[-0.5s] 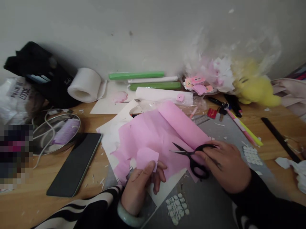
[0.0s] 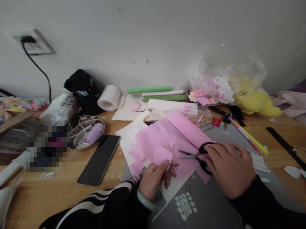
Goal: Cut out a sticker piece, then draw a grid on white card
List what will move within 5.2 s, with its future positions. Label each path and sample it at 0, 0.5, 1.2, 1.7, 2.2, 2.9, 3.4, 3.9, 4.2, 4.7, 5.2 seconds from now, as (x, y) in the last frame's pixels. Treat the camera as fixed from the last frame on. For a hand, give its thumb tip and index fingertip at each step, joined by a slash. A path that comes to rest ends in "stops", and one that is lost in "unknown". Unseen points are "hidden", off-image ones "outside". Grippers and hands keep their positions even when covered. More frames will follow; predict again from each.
small pink paper piece: (163, 157) (168, 160) (170, 163) (175, 166) (179, 169) (176, 171) (175, 172) (174, 174) stops
small white card with black drawn pattern: (185, 205) (185, 203) (180, 162) (179, 171) (178, 173) (176, 174) (174, 173) (172, 175) (172, 176) (174, 180) (173, 179)
left hand: (171, 159)/(179, 167) (174, 163)/(174, 172) (181, 170)/(172, 165) (185, 178)/(184, 174) (181, 170)/(185, 172) (183, 170)/(183, 176) (181, 169)/(180, 176) (181, 168)/(178, 178) (184, 170)/(178, 178) stops
right hand: (205, 152)/(204, 150) (192, 207)/(184, 193) (179, 163)/(179, 168) (177, 176)/(174, 177) (177, 180)/(177, 166) (178, 169)/(182, 175) (177, 162)/(179, 173) (177, 167)/(179, 176) (174, 171)/(178, 177) (177, 173)/(178, 178) (176, 167)/(179, 176)

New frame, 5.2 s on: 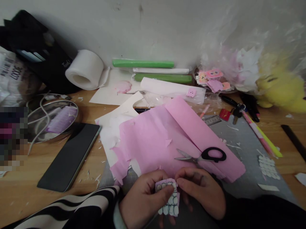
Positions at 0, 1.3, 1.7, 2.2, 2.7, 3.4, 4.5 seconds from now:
small pink paper piece: (169, 192) (170, 198) (169, 200) (168, 200) (168, 199) (169, 195) (168, 201)
left hand: (183, 187)/(175, 194) (186, 187)/(175, 193) (185, 189)/(173, 194) (187, 194)/(173, 197) (184, 190)/(172, 195) (183, 188)/(173, 193) (185, 196)/(172, 198)
right hand: (172, 179)/(175, 187) (170, 183)/(176, 188) (171, 184)/(175, 189) (172, 191)/(175, 190) (171, 189)/(176, 192) (172, 187)/(178, 189) (174, 192)/(176, 193)

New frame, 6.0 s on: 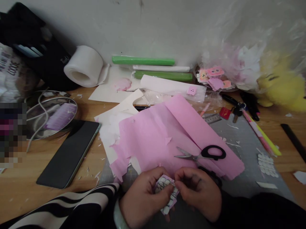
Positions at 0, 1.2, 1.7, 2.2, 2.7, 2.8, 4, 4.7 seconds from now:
small pink paper piece: (168, 192) (167, 189) (167, 184) (168, 184) (166, 179) (165, 180) (165, 177) (165, 176)
small white card with black drawn pattern: (167, 194) (165, 191) (164, 187) (167, 189) (165, 183) (165, 183) (164, 180) (164, 178)
left hand: (184, 183)/(174, 190) (178, 181)/(171, 187) (179, 178)/(170, 185) (181, 183)/(173, 190) (180, 179)/(171, 186) (180, 179)/(171, 185) (179, 180)/(172, 184) (180, 179)/(174, 183)
right hand: (176, 183)/(178, 188) (170, 181)/(174, 185) (170, 183)/(174, 184) (171, 184)/(175, 188) (170, 181)/(174, 184) (170, 183)/(174, 186) (171, 182)/(173, 186) (172, 177)/(174, 183)

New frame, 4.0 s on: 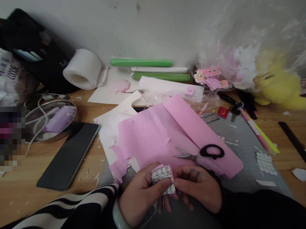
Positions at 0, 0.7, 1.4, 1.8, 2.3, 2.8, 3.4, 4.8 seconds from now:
right hand: (170, 181)/(173, 186) (170, 177)/(173, 182) (172, 185)/(175, 187) (171, 184)/(173, 184) (171, 181)/(173, 186) (170, 186)/(173, 187) (171, 188)/(174, 190) (171, 192)/(171, 188)

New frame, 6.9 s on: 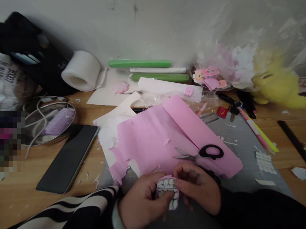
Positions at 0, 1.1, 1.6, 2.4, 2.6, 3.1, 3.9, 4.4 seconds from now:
left hand: (185, 192)/(175, 198) (177, 183)/(170, 189) (176, 185)/(168, 191) (177, 183)/(170, 191) (176, 184)/(168, 192) (175, 185)/(169, 191) (176, 186)/(170, 194) (176, 186)/(172, 193)
right hand: (170, 180)/(174, 181) (171, 177)/(174, 184) (170, 187)/(173, 186) (170, 179)/(173, 185) (170, 188)/(173, 186) (169, 189)/(174, 188) (169, 185)/(172, 185) (170, 180)/(174, 185)

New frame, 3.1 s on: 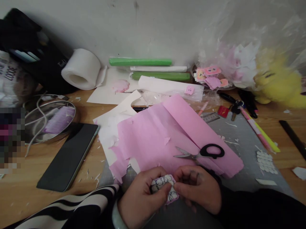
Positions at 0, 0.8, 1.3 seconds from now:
right hand: (169, 188)/(175, 187) (170, 184)/(173, 184) (170, 179)/(174, 184)

